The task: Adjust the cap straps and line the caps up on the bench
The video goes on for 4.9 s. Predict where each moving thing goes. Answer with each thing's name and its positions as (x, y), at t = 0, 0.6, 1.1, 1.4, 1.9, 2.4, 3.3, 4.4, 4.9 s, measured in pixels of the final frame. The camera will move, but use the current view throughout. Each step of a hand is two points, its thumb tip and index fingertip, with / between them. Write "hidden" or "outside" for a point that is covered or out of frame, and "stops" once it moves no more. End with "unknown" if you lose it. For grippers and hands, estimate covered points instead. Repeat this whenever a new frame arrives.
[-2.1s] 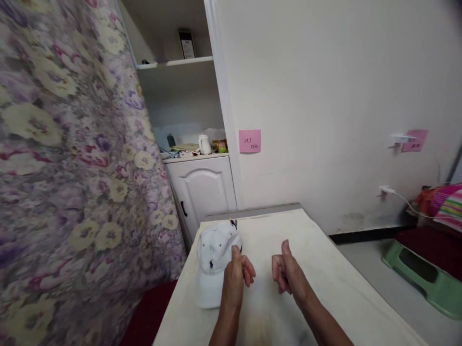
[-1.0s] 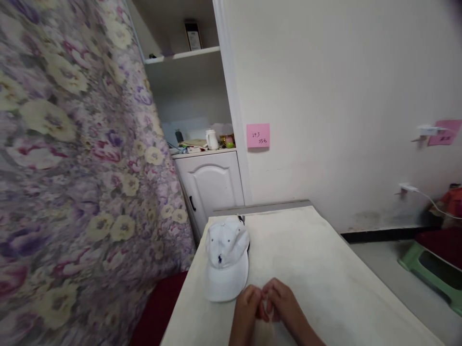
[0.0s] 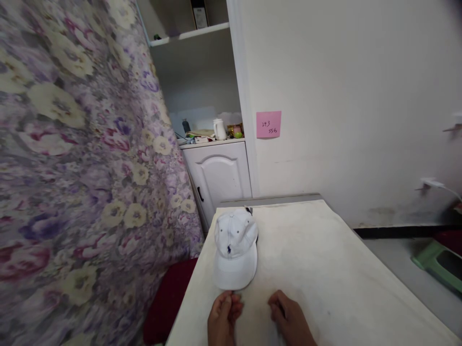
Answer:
light blue baseball cap: (236, 248) (235, 246) (235, 238) (236, 228) (271, 219) (323, 276) (320, 286) (314, 291) (318, 287)
left hand: (235, 293)/(230, 292) (232, 290)/(228, 287) (226, 273)/(223, 271) (221, 249)/(220, 238) (260, 250)/(258, 235) unknown
right hand: (273, 305)/(272, 311) (273, 305)/(271, 309) (274, 306)/(271, 308) (272, 305)/(272, 307) (285, 285)/(280, 292) (343, 279)/(320, 277) (340, 284)/(323, 281) (340, 280)/(321, 278) (344, 270)/(328, 273)

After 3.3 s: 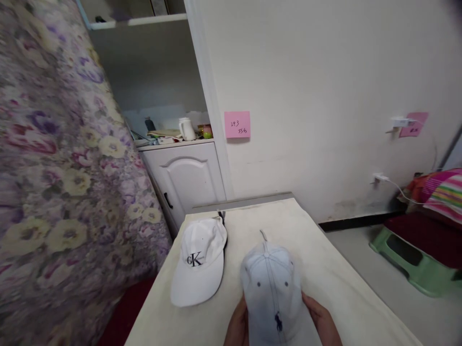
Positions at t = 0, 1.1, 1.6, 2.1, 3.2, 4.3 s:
light blue baseball cap: (275, 300) (277, 305) (279, 301) (282, 289) (320, 275) (340, 317)
right hand: (300, 291)/(285, 289) (302, 285)/(286, 285) (305, 274)/(291, 279) (309, 268)/(292, 267) (364, 241)/(351, 242) (345, 248)/(331, 272)

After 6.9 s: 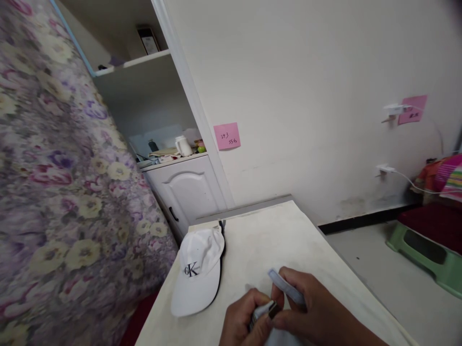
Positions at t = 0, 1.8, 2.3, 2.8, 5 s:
light blue baseball cap: (283, 329) (286, 338) (286, 339) (288, 339) (300, 344)
right hand: (279, 326)/(280, 310) (287, 322)/(292, 335) (285, 322)/(292, 334) (283, 321)/(294, 333) (290, 336)/(287, 336)

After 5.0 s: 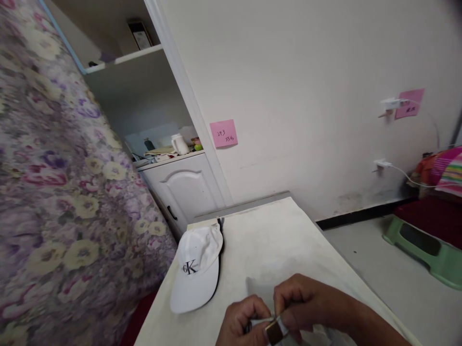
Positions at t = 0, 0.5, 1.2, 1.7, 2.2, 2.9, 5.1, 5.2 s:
light blue baseball cap: (295, 337) (296, 337) (286, 331) (282, 330) (283, 332) (282, 332) (294, 336) (294, 336)
right hand: (285, 330)/(283, 330) (286, 335)/(283, 332) (273, 308)/(277, 309) (267, 299)/(274, 305) (266, 302)/(271, 309) (269, 306)/(272, 311) (288, 324)/(286, 325) (286, 324)/(285, 324)

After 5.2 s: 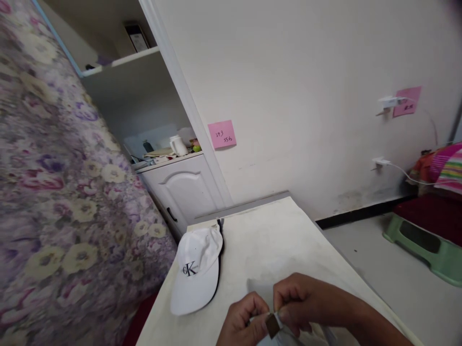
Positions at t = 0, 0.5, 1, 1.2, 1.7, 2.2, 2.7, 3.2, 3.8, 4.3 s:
light blue baseball cap: (293, 337) (289, 334) (289, 334) (285, 337) (282, 341) (280, 341) (275, 340) (266, 340) (271, 343) (271, 345)
left hand: (274, 314)/(263, 328) (267, 309)/(261, 323) (267, 315)/(261, 326) (264, 315)/(259, 327) (269, 319)/(260, 332) (268, 325)/(261, 340) (269, 325)/(260, 339) (251, 310)/(262, 336) (269, 325)/(259, 341) (269, 325)/(259, 345)
right hand: (284, 325)/(284, 325) (281, 321)/(278, 311) (276, 324)/(274, 306) (274, 322)/(277, 319) (276, 327)/(280, 328) (275, 321)/(279, 327) (274, 319)/(280, 328) (277, 318)/(286, 325) (278, 320)/(285, 326) (277, 322)/(285, 326)

